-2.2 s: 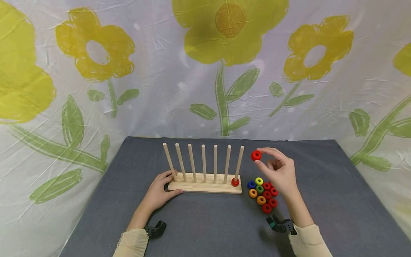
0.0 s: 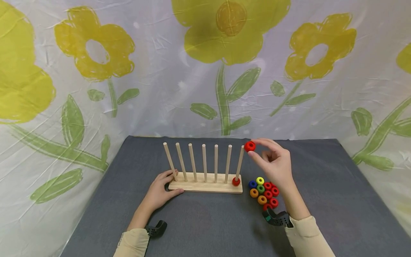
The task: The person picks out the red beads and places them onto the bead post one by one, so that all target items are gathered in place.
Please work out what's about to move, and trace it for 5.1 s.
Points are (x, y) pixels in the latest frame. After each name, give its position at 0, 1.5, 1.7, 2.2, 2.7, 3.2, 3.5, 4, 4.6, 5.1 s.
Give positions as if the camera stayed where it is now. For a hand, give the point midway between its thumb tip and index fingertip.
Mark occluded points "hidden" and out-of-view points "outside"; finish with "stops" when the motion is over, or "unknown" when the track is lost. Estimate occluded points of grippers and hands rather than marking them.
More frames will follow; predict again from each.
red wooden bead: (250, 146) (244, 145) (244, 146) (243, 147) (243, 148) (243, 149) (243, 149) (243, 148) (243, 148) (238, 173)

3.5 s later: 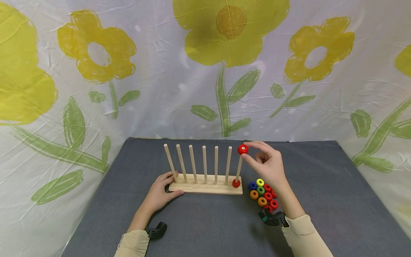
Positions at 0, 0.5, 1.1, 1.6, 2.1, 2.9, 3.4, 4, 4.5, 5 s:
red wooden bead: (243, 150) (243, 150) (243, 150) (238, 175) (237, 180) stops
right hand: (238, 150) (237, 150) (237, 150) (238, 150) (238, 151) (243, 161) (246, 168) (251, 175) (257, 180) (270, 182)

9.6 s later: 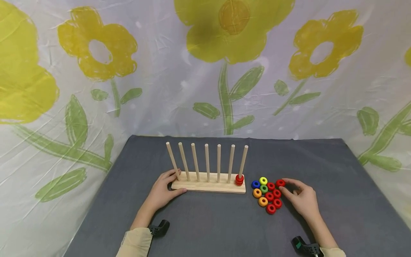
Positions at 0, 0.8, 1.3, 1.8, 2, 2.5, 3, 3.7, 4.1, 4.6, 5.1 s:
red wooden bead: (281, 183) (280, 183) (281, 181) (280, 178) (279, 177) (280, 175) (279, 173) (276, 170) (275, 169) (274, 168) (271, 167)
right hand: (274, 182) (274, 182) (273, 180) (273, 178) (273, 177) (274, 175) (273, 173) (271, 171) (270, 170) (269, 169) (267, 167)

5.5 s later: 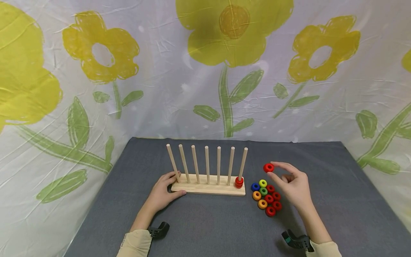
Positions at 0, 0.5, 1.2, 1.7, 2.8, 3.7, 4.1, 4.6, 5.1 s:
red wooden bead: (268, 168) (266, 166) (264, 165) (262, 163) (257, 157) (256, 152) (255, 150) (252, 148) (250, 148)
right hand: (263, 168) (261, 166) (258, 165) (257, 163) (252, 158) (252, 153) (250, 151) (248, 149) (244, 149)

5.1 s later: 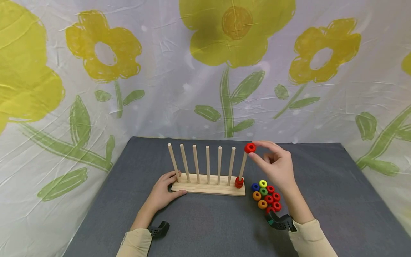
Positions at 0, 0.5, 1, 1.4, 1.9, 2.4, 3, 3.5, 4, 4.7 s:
red wooden bead: (250, 148) (248, 148) (247, 148) (247, 150) (247, 151) (246, 151) (246, 151) (240, 178) stops
right hand: (245, 149) (243, 149) (242, 149) (241, 150) (241, 151) (241, 152) (241, 152) (241, 152) (242, 152) (245, 158)

